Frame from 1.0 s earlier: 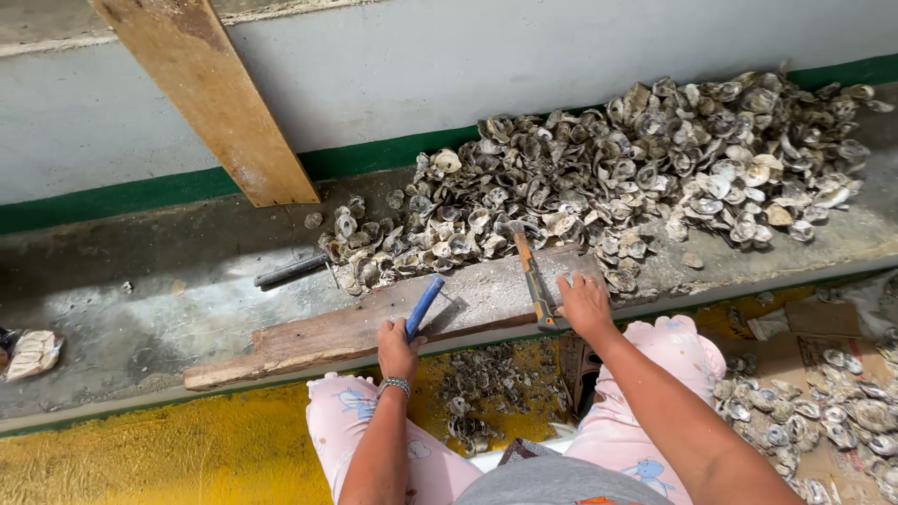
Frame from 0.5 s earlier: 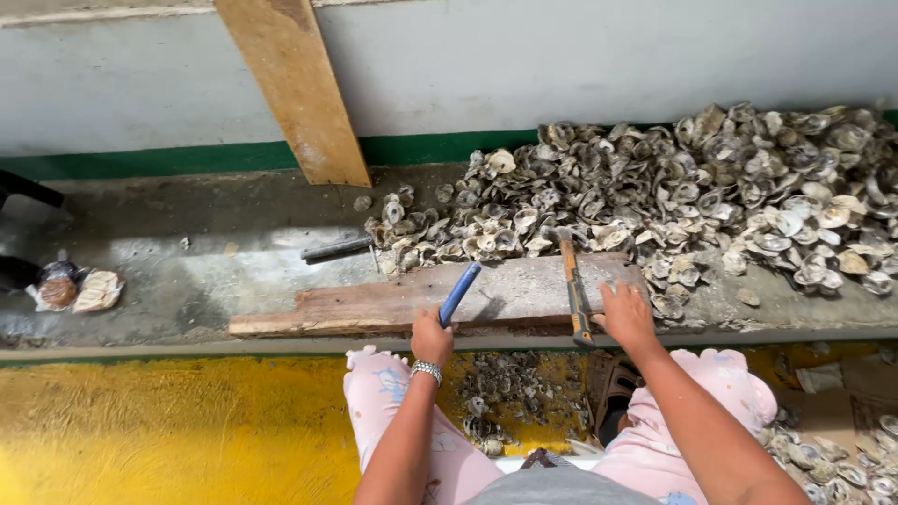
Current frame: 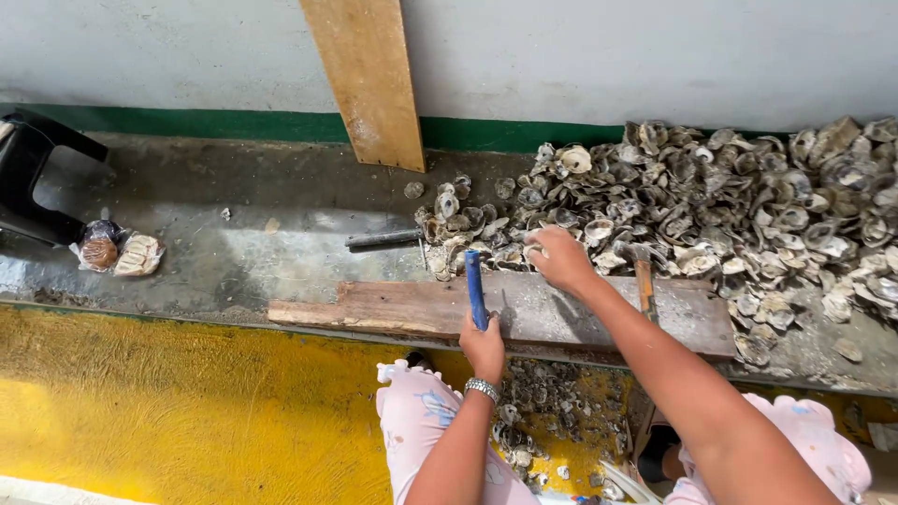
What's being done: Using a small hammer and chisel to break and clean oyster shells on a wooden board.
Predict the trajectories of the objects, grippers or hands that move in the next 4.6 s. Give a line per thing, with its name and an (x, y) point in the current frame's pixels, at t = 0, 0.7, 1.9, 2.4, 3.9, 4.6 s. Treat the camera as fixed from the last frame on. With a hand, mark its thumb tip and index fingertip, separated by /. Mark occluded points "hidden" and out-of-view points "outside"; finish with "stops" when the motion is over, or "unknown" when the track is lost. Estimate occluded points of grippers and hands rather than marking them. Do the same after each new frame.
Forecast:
small claw hammer: (645, 290) (645, 290) (635, 283) (617, 316) (664, 320) (664, 320)
blue-handled chisel tool: (476, 290) (464, 302) (535, 311) (536, 313) (511, 299) (514, 300)
whitish oyster shell: (446, 205) (443, 217) (562, 295) (562, 295) (711, 353) hidden
left hand: (494, 317)/(485, 318) (484, 323)/(476, 327) (524, 333)/(512, 337) (526, 334)/(515, 334) (517, 329)/(506, 325) (519, 330)/(507, 318)
right hand: (532, 253)/(529, 242) (449, 222)/(442, 213) (629, 322)/(646, 314) (642, 380)/(663, 355) (724, 353)/(718, 340) (856, 482)/(855, 470)

